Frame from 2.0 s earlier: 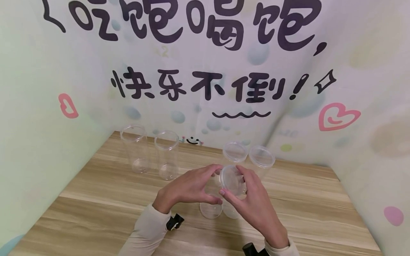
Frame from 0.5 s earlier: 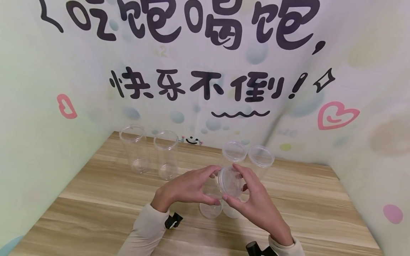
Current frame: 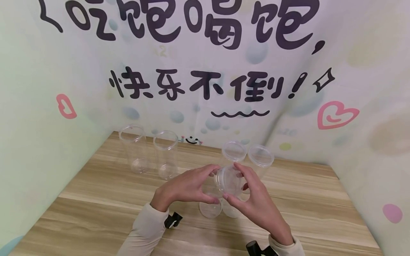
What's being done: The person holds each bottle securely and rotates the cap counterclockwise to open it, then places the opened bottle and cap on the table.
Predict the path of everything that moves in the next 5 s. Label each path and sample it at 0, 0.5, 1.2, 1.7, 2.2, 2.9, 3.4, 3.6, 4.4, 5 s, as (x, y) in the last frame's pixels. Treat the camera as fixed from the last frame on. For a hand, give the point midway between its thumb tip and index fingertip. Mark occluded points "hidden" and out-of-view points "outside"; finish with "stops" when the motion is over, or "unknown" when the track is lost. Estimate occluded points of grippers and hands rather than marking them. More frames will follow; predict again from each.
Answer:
clear plastic jar: (215, 185) (213, 181) (209, 176) (208, 172) (205, 168) (201, 164) (198, 161) (197, 161) stops
clear round plastic lid: (231, 181) (235, 180) (238, 179) (238, 179) (238, 179) (238, 179) (239, 180) (239, 181) (239, 184) (242, 186)
left hand: (220, 185) (216, 180) (213, 171) (212, 167) (209, 162) (204, 156) (200, 153) (199, 152) (194, 150) (189, 154)
right hand: (228, 180) (230, 178) (232, 177) (233, 177) (232, 178) (232, 179) (233, 178) (233, 179) (233, 181) (237, 184)

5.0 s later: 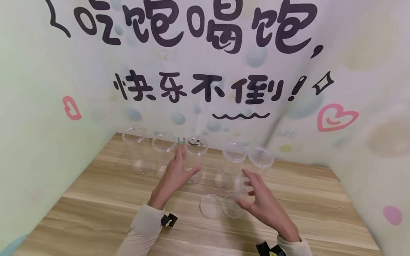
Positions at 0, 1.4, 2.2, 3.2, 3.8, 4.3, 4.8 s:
clear round plastic lid: (243, 186) (249, 192) (252, 196) (255, 203) stops
left hand: (191, 155) (212, 174) (223, 169) (230, 163) stops
right hand: (238, 185) (245, 189) (247, 193) (249, 200) stops

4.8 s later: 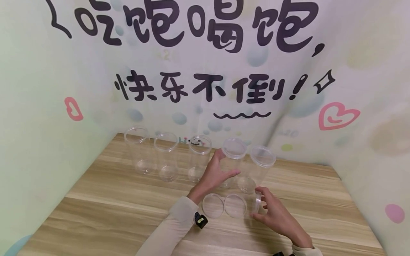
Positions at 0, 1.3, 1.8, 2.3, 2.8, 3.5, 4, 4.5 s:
clear plastic jar: (228, 165) (226, 166) (226, 168) (227, 168) (227, 168) (228, 171) (228, 173) (231, 174)
clear round plastic lid: (234, 148) (232, 148) (233, 150) (233, 149) (233, 149) (237, 152) (241, 158) (245, 162)
left hand: (233, 159) (230, 159) (231, 161) (231, 161) (231, 162) (233, 164) (234, 167) (236, 169)
right hand: (252, 202) (255, 207) (256, 210) (256, 211) (256, 206) (254, 169) (242, 160) (241, 160)

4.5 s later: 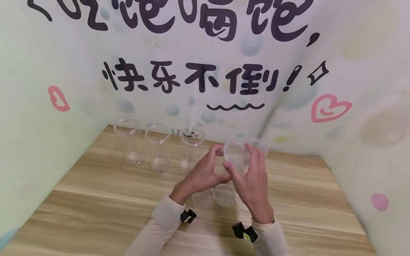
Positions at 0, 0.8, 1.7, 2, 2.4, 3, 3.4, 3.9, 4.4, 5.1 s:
clear round plastic lid: (237, 155) (238, 157) (231, 160) (230, 159) (231, 160) (231, 161) (233, 163) (234, 164) stops
left hand: (228, 162) (227, 164) (223, 167) (223, 167) (222, 167) (222, 167) (222, 170) stops
right hand: (234, 153) (233, 155) (226, 159) (227, 160) (227, 161) (227, 163) (231, 159) (233, 157) (231, 161) (229, 164)

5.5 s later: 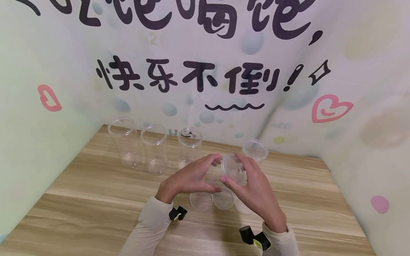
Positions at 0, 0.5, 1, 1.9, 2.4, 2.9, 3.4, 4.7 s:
right hand: (227, 166) (227, 166) (227, 166) (227, 167) (228, 168) (227, 168) (236, 157) (227, 166)

